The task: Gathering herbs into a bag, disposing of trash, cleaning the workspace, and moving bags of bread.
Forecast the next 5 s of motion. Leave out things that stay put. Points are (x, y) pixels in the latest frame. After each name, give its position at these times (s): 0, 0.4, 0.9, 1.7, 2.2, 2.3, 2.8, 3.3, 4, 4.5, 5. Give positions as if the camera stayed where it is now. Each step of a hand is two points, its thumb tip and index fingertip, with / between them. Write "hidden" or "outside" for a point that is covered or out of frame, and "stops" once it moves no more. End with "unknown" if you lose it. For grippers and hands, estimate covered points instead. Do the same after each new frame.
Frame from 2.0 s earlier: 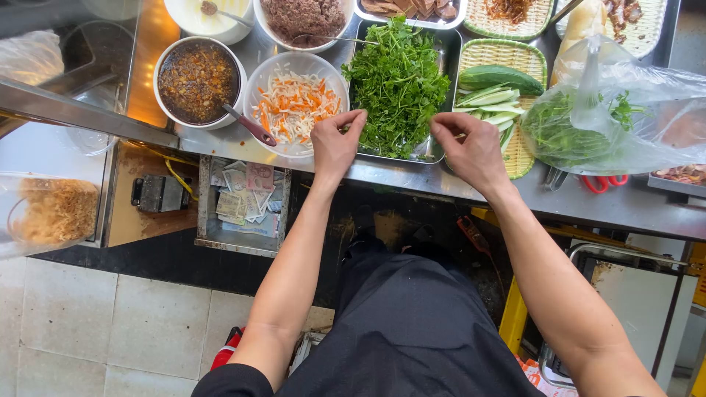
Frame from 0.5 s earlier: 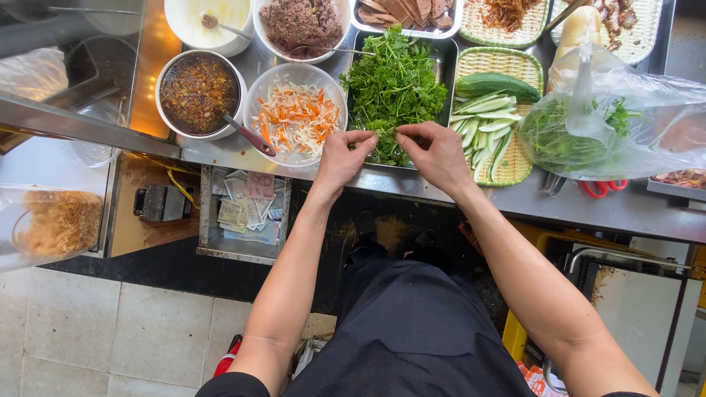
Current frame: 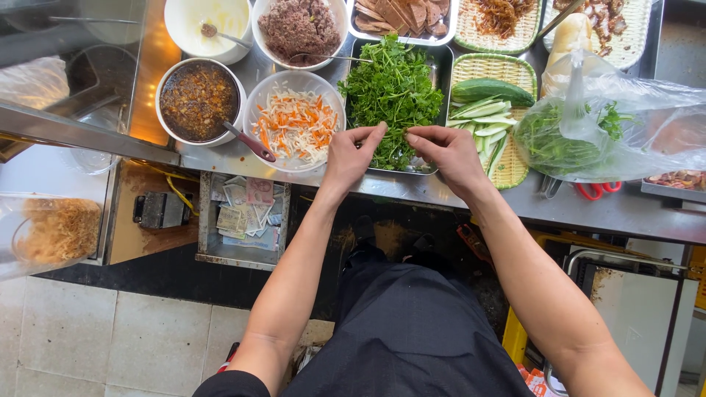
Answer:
clear plastic bag: (607, 125) (607, 125) (607, 125) (607, 125) (607, 125) (607, 125) (675, 149) outside (646, 98) (658, 92) (629, 105)
large bunch of green herbs: (570, 137) (570, 137) (570, 137) (570, 137) (570, 137) (570, 137) (577, 149) (609, 94) (566, 100) (539, 85) (571, 98)
small herb scraps: (406, 136) (430, 128) (453, 161) (609, 293) hidden hidden hidden hidden hidden hidden hidden
left hand: (383, 129)/(380, 130) (387, 140)/(377, 143) (402, 122)/(437, 142) (607, 263)/(603, 262) (588, 244)/(555, 205) (588, 190)/(545, 150) (671, 113)/(646, 96) outside/(704, 37) (638, 121)/(646, 29) (593, 131)/(601, 55) (541, 151)/(525, 111)
right hand: (412, 140)/(407, 132) (441, 122)/(435, 117) (469, 156)/(451, 146) (621, 315)/(630, 302) (554, 328)/(561, 319) (573, 323)/(571, 319) outside (696, 161)/(683, 144) (643, 149)/(700, 73) (535, 119)/(545, 63) (630, 109)/(640, 65)

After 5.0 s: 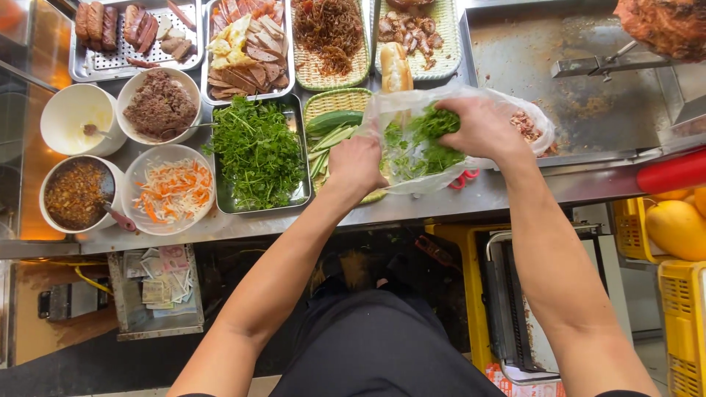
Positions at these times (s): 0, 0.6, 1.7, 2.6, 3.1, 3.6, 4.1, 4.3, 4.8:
clear plastic bag: (441, 138) (456, 135) (457, 143) (450, 151) (463, 171) (473, 164) stops
large bunch of green herbs: (432, 135) (433, 144) (445, 134) (461, 137) (497, 97) (323, 120) (257, 151) (252, 146) (238, 141)
left hand: (387, 187)/(367, 158) (421, 190)/(396, 167) (427, 158)/(423, 100) (402, 143)/(413, 130) (412, 167)/(419, 127) (317, 185)/(318, 176) (240, 169)/(227, 146) (245, 158)/(232, 131) (230, 161)/(226, 147)
right hand: (444, 141)/(439, 107) (444, 154)/(450, 131) (429, 136)/(441, 121) (462, 140)/(451, 121) (506, 106)/(489, 67) (317, 129)/(307, 88) (266, 158)/(256, 121) (252, 160)/(247, 113) (246, 135)/(241, 116)

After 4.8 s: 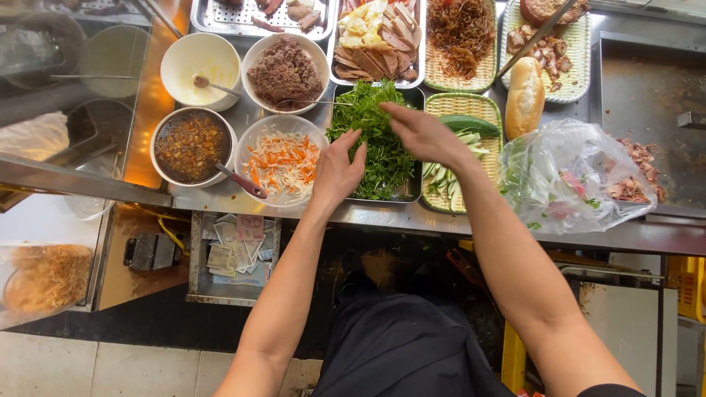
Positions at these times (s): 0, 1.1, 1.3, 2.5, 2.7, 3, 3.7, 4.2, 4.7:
clear plastic bag: (571, 179) (559, 174) (537, 173) (531, 177) (538, 179) (536, 180) (532, 181) stops
small bunch of herb sprigs: (516, 176) (516, 176) (523, 178) (567, 170) (563, 183) (552, 163) (537, 162) (553, 163) (549, 183)
left hand: (363, 146)/(356, 130) (603, 214)/(617, 198) (567, 205)/(554, 208) (541, 207)/(530, 205) (572, 208)/(557, 207) (560, 178)/(547, 167) (544, 195)/(533, 164) (539, 194)/(530, 171) (547, 186)/(563, 173)
right hand: (392, 123)/(383, 101) (581, 194)/(582, 184) (575, 208)/(575, 187) (611, 163)/(599, 162) (604, 183)/(589, 176) (597, 167)/(581, 154) (576, 168)/(562, 154) (597, 173)/(590, 163) (576, 195)/(574, 181)

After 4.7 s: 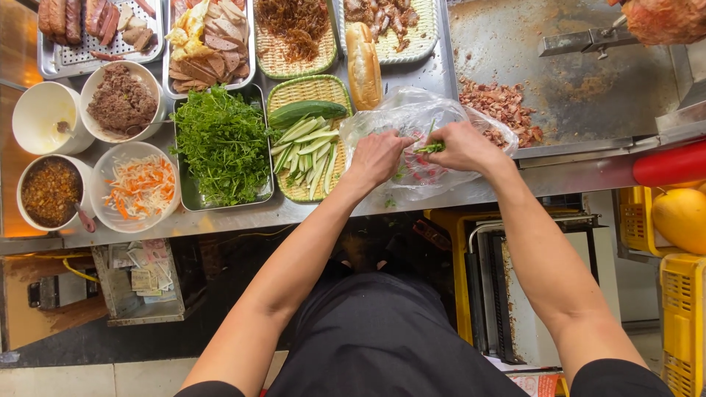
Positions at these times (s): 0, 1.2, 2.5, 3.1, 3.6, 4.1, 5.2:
clear plastic bag: (422, 143) (424, 147) (419, 143) (415, 147) (407, 143) (415, 144) (417, 147)
small bunch of herb sprigs: (431, 148) (436, 154) (408, 151) (429, 145) (387, 140) (404, 139) (415, 151)
left hand: (398, 155)/(412, 139) (393, 173)/(389, 168) (380, 167)/(378, 171) (360, 152)/(357, 160) (367, 141)/(367, 149) (372, 131)/(372, 132) (393, 156)/(390, 153)
right hand: (426, 159)/(429, 145) (435, 163)/(433, 148) (401, 157)/(398, 148) (413, 150)/(423, 137) (384, 142)/(396, 118) (402, 148)/(409, 140) (407, 147)/(407, 152)

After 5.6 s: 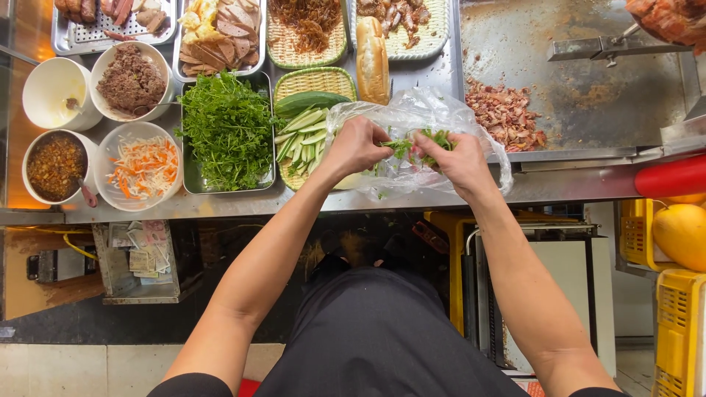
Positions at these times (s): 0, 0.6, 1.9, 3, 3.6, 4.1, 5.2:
clear plastic bag: (417, 138) (416, 148) (331, 180) (393, 153) (385, 132) (385, 140) (384, 149)
small bunch of herb sprigs: (426, 143) (442, 148) hidden hidden hidden hidden hidden
few leftover herb leaves: hidden hidden hidden (371, 157) (355, 146) (353, 150) (377, 161)
left hand: (389, 151)/(388, 143) (373, 150)/(378, 146) (192, 167)/(191, 148) (361, 161)/(324, 120) (320, 138)/(324, 136) (333, 143)/(333, 137) (329, 144)/(337, 144)
right hand: (417, 139)/(417, 147) (427, 149)/(436, 154) (210, 148)/(204, 134) (372, 168)/(377, 162) (363, 155)/(372, 141) (351, 159)/(367, 148) (369, 165)/(374, 147)

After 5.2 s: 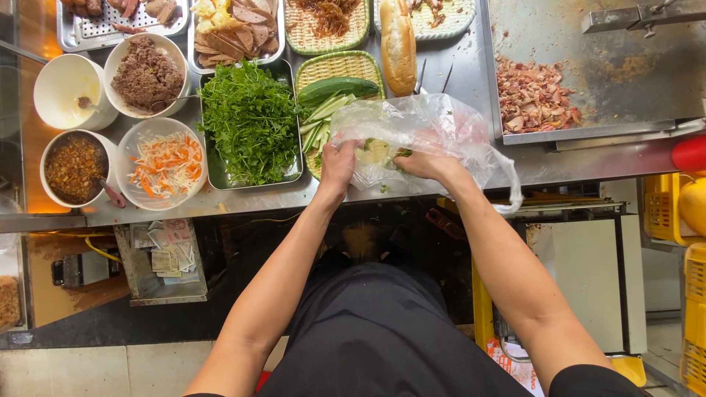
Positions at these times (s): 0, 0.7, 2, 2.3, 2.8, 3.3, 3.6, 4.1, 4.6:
clear plastic bag: (417, 141) (427, 144) (426, 148) (423, 148) (421, 151) (431, 183) (456, 176) (429, 167) (411, 160)
few leftover herb leaves: (403, 153) (423, 158) (422, 164) (399, 146) (402, 143) (404, 174) (285, 122) hidden hidden
left hand: (355, 139)/(363, 138) (367, 141)/(372, 139) (363, 143)/(373, 137) (370, 141)/(379, 137) (356, 140)/(374, 141) (374, 163)/(356, 134) (395, 159)/(374, 138) (391, 158)/(380, 141) (363, 133)/(364, 139)
right hand: (395, 157)/(399, 139) (411, 170)/(421, 147) (411, 152)/(411, 142) (384, 154)/(381, 145) (391, 126)/(389, 124) (405, 172)/(389, 171) (278, 137)/(273, 122) (244, 123)/(236, 109) (396, 149)/(393, 139)

